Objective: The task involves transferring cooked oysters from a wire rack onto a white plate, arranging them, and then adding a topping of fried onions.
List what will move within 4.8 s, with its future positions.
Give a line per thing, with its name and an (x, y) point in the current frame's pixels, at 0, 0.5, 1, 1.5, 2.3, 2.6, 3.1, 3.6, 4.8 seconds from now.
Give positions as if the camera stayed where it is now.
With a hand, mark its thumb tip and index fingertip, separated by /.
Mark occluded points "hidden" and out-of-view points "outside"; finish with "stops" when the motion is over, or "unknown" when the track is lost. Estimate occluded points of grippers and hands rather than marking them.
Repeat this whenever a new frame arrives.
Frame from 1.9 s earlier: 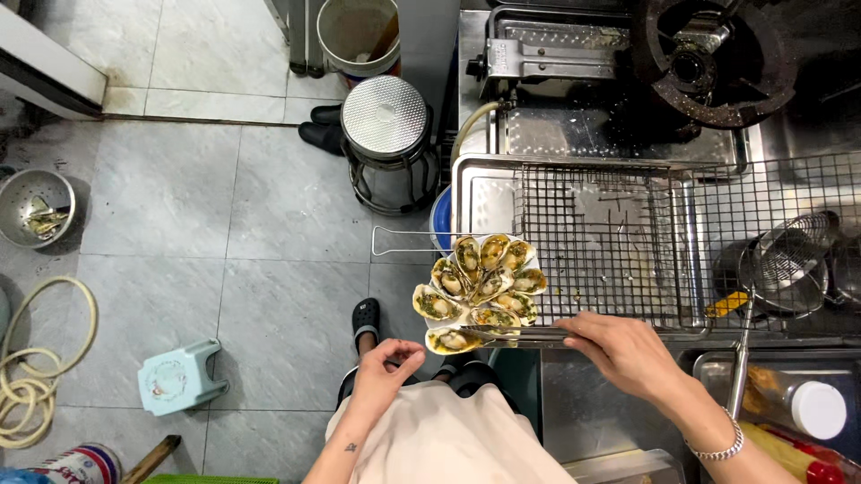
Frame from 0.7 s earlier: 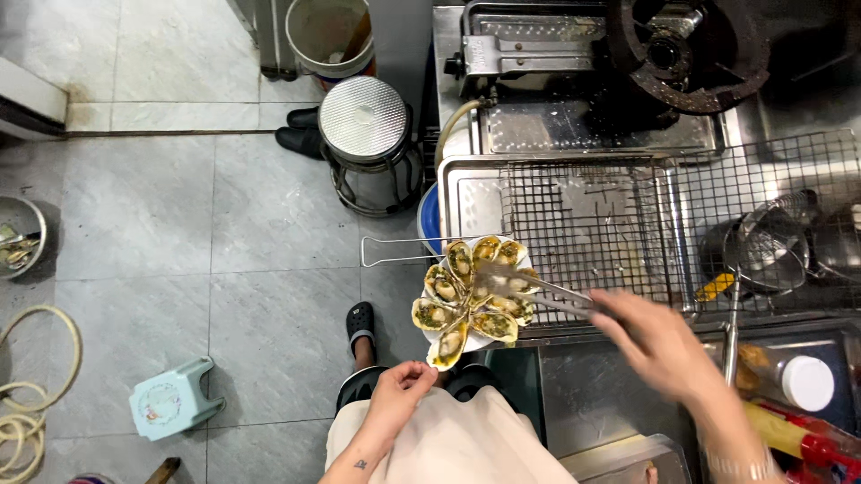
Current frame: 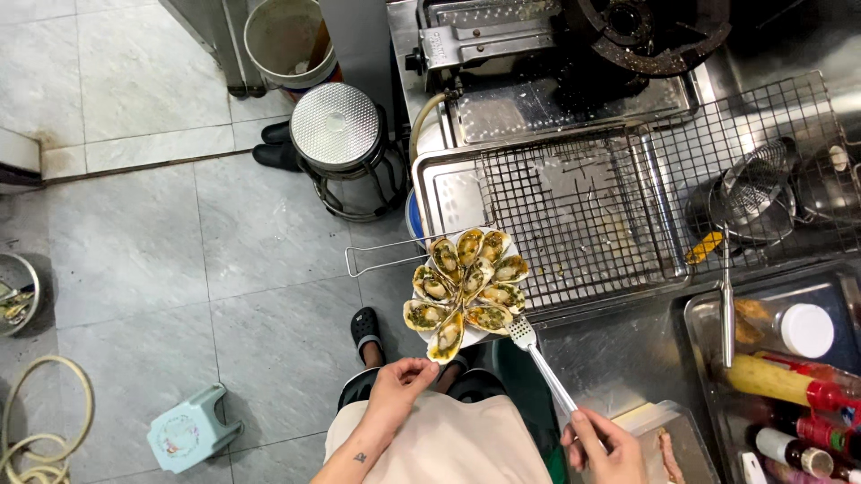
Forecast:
metal tongs: (552, 382) (515, 413) (503, 413) (495, 407) (502, 405) (505, 405) (542, 382) (540, 372) outside
left hand: (437, 366)/(437, 367) (442, 364)/(441, 366) (414, 335)/(413, 339) (402, 325)/(405, 345) (407, 332)/(411, 346) (405, 328)/(408, 329) (407, 275)/(411, 271) (408, 266)/(413, 262) (389, 251)/(397, 255)
right hand: (572, 412)/(561, 424) (528, 452)/(509, 456) (512, 453)/(505, 445) (503, 451)/(501, 442) (508, 453)/(515, 445) (513, 452)/(515, 439) (551, 422)/(551, 413) (554, 411)/(549, 403) outside

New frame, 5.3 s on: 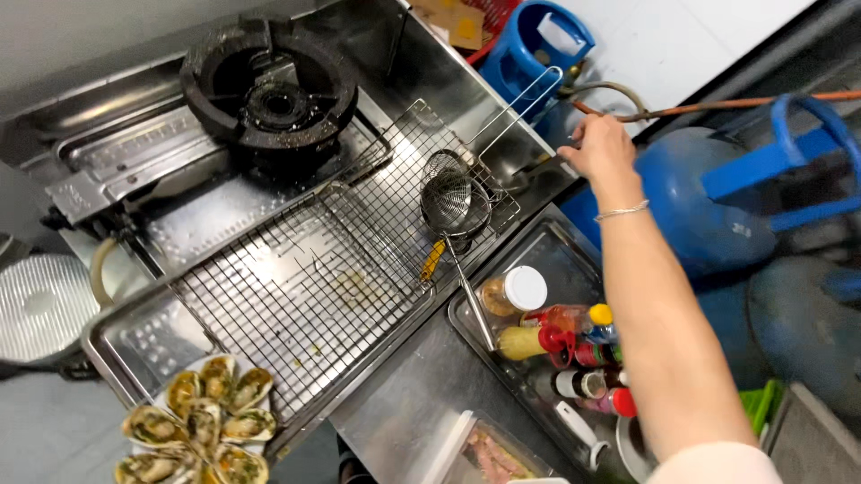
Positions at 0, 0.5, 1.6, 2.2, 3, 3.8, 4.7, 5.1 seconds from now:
clear jar of fried onions: (503, 294) (496, 298) outside outside outside outside outside outside
white jar lid: (526, 288) (517, 289) outside outside outside outside outside outside
metal spoon: hidden hidden hidden hidden outside outside outside (254, 474)
right hand: (562, 156)/(576, 146) (524, 305)/(519, 260) outside outside outside (212, 481)/(210, 470) (269, 469)/(264, 466) (285, 456)/(280, 451)

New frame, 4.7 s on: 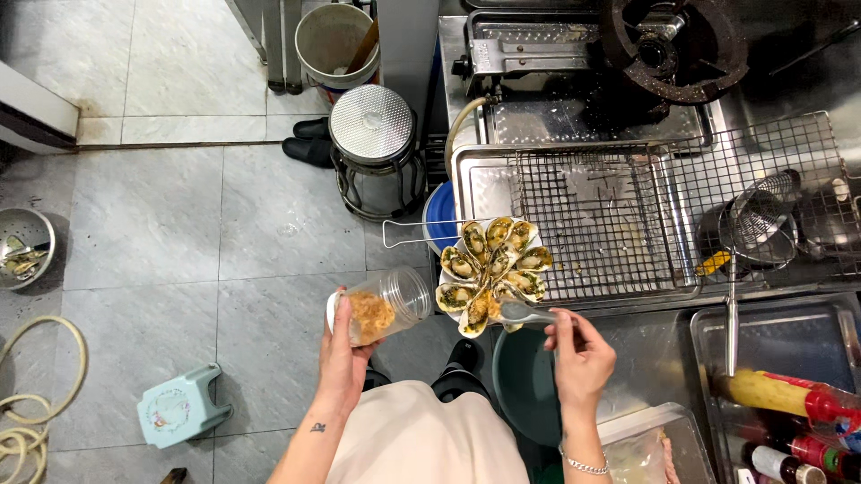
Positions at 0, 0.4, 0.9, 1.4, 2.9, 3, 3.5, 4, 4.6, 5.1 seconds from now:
clear jar of fried onions: (383, 307) (389, 306) (417, 306) (441, 316) (401, 304) (421, 310) (437, 308) (382, 307) (394, 300) (435, 304)
white jar lid: (332, 313) (339, 310) (367, 303) (393, 308) (353, 304) (371, 302) (390, 301) (333, 313) (349, 303) (389, 296)
metal spoon: (525, 313) (545, 311) (508, 310) (478, 313) (475, 288) (457, 297) (489, 303) (497, 261) (503, 261) (461, 300)
left hand: (343, 303)/(343, 288) (351, 300)/(353, 285) (381, 295)/(377, 278) (410, 300)/(404, 276) (364, 293)/(362, 278) (382, 291)/(380, 276) (409, 290)/(403, 272) (346, 295)/(339, 288) (362, 286)/(354, 280) (412, 279)/(396, 262)
right hand: (561, 315)/(550, 311) (583, 314)/(572, 309) (549, 331)/(546, 318) (508, 308)/(500, 299) (513, 299)/(509, 288) (489, 312)/(481, 299) (522, 294)/(511, 289) (528, 260)/(519, 257) (539, 265)/(529, 260) (474, 300)/(466, 296)

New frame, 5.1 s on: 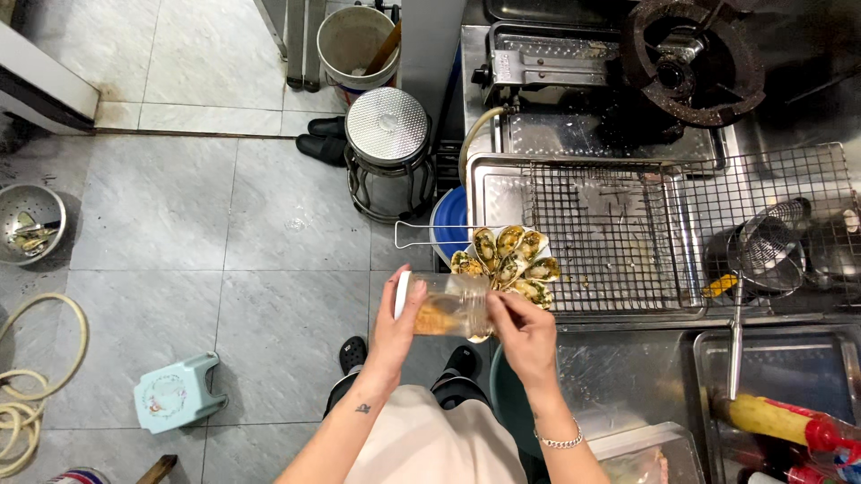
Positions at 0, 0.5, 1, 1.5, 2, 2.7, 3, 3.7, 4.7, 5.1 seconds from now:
clear jar of fried onions: (447, 305) (409, 297) (401, 302) (453, 310) (432, 300) (414, 300) (418, 298) (474, 319) (432, 304) (476, 315)
white jar lid: (401, 294) (364, 296) (355, 301) (409, 299) (387, 297) (368, 297) (371, 295) (430, 306) (386, 300) (431, 303)
metal spoon: (471, 304) (520, 262) (525, 249) (476, 312) (523, 288) (547, 281) (572, 289) (495, 320) (556, 288) (496, 320)
left hand: (426, 279)/(410, 262) (382, 280)/(368, 271) (369, 286)/(358, 279) (431, 285)/(412, 267) (412, 283)/(393, 268) (387, 284)/(372, 272) (390, 282)/(374, 272) (452, 300)/(438, 275) (409, 287)/(392, 272) (454, 292)/(435, 271)
right hand: (484, 304)/(477, 300) (549, 266)/(544, 260) (551, 260)/(544, 253) (484, 312)/(475, 304) (557, 289)/(549, 287) (581, 288)/(573, 283) (607, 298)/(598, 291) (513, 327)/(506, 313) (593, 309)/(585, 299) (516, 322)/(509, 315)

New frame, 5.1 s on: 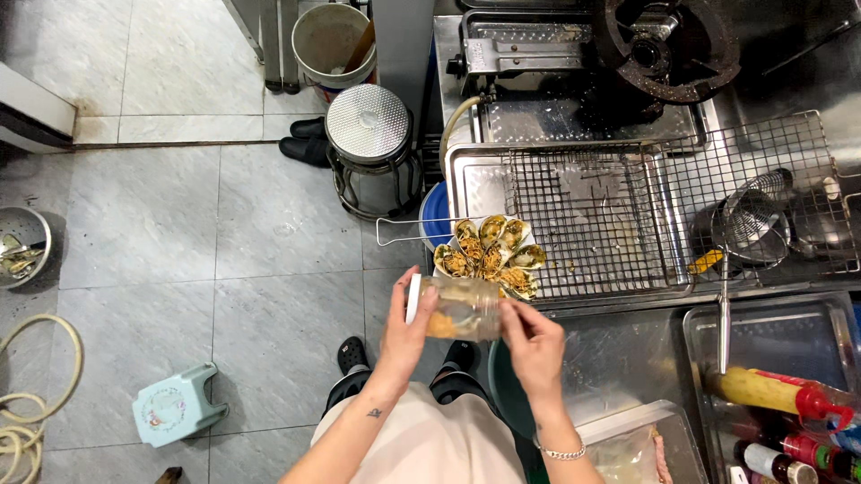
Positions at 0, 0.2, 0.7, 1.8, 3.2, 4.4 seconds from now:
clear jar of fried onions: (459, 308) (448, 303) (410, 296) (443, 302) (406, 297) (434, 301)
white jar lid: (413, 298) (402, 295) (364, 296) (397, 296) (360, 299) (382, 295)
metal spoon: (480, 312) (500, 301) (557, 264) (474, 300) (553, 243) (470, 305)
left hand: (434, 287)/(416, 267) (422, 288)/(412, 268) (380, 283)/(365, 270) (420, 279)/(402, 259) (376, 283)/(361, 269) (392, 284)/(398, 267)
right hand: (500, 312)/(494, 306) (536, 296)/(526, 289) (587, 269)/(578, 265) (500, 295)/(490, 291) (580, 248)/(571, 243) (498, 318)/(501, 289)

